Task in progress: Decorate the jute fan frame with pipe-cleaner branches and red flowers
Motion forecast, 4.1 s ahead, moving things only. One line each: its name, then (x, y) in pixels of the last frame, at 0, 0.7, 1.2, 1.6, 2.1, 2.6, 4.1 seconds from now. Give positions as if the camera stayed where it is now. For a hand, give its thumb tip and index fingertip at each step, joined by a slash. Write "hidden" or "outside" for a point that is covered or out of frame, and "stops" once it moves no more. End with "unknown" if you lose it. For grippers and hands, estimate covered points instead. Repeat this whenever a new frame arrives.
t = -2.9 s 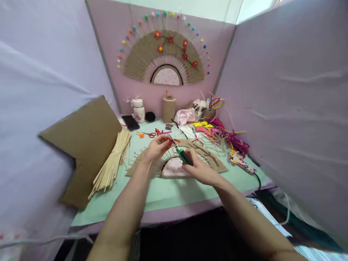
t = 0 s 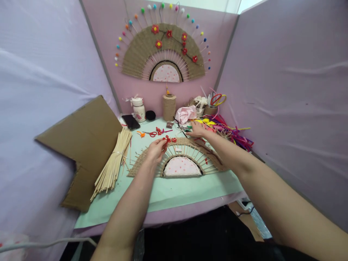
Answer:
floral-patterned glue gun: (245, 159) (245, 159) (246, 158) (256, 154) (198, 148) (187, 153) (186, 153)
left hand: (169, 139)/(166, 140) (168, 141)/(166, 140) (166, 141)/(163, 139) (167, 140)/(164, 137) (170, 139)/(165, 140) (168, 142)/(165, 138) (172, 146)/(166, 141)
right hand: (187, 134)/(190, 123) (250, 155)/(247, 150) (244, 162)/(243, 150) (252, 158)/(245, 153) (194, 155)/(195, 164) (187, 158)/(182, 168) (185, 160)/(183, 177)

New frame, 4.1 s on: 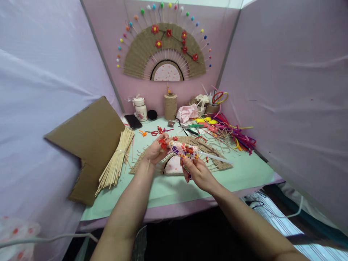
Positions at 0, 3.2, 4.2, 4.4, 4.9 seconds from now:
floral-patterned glue gun: (184, 151) (246, 160) stops
red pipe-cleaner flower: (163, 144) (160, 140) (174, 145) stops
left hand: (171, 144)/(166, 139) (160, 140)/(155, 138) (175, 147)/(167, 144) (175, 149)/(169, 144) (174, 146)/(168, 144)
right hand: (183, 157)/(182, 174) (250, 158)/(250, 147) (178, 145)/(178, 148) stops

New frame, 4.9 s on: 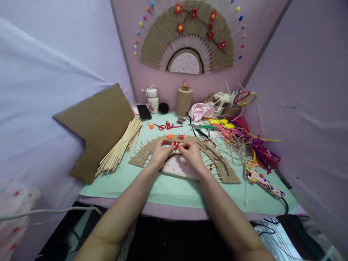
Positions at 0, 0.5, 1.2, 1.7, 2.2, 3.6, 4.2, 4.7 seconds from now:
red pipe-cleaner flower: (176, 145) (163, 136) stops
left hand: (175, 145)/(170, 142) (153, 135)/(155, 134) (154, 141)/(160, 139) (155, 139)/(158, 136) (162, 138)/(162, 137) (160, 137)/(161, 135) (162, 139)/(162, 138) (162, 140)/(162, 139)
right hand: (180, 147)/(179, 150) (168, 137)/(166, 139) (166, 138)/(166, 140) (168, 138)/(169, 139) (166, 137)/(164, 137) (169, 135)/(166, 132) (165, 138)/(163, 140) (166, 138)/(163, 139)

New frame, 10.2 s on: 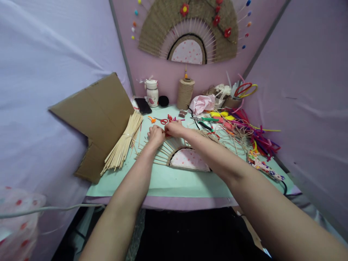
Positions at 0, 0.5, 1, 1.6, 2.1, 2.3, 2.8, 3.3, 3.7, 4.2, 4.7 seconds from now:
right hand: (168, 132)/(166, 134) (167, 132)/(166, 134) (172, 129)/(171, 129) (170, 132)/(171, 133) (174, 130)/(173, 130) (171, 131)/(173, 130) (171, 129)/(170, 130) (168, 131)/(168, 132) (173, 126)/(173, 129) (171, 132)/(170, 133) (168, 134)/(169, 135)

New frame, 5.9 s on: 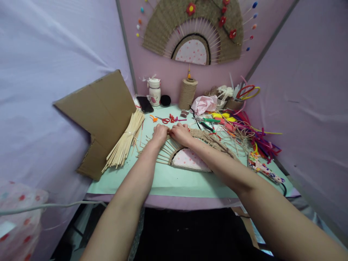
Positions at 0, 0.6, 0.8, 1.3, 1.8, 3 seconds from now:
left hand: (168, 132)/(170, 133) (170, 130)/(172, 130) (167, 132)/(172, 133) (169, 132)/(170, 122) (154, 124)/(154, 119) (171, 121)/(172, 119)
right hand: (170, 132)/(171, 136) (178, 129)/(176, 131) (175, 131)/(175, 132) (193, 129)/(192, 130) (154, 180)/(156, 177) (156, 186)/(161, 186)

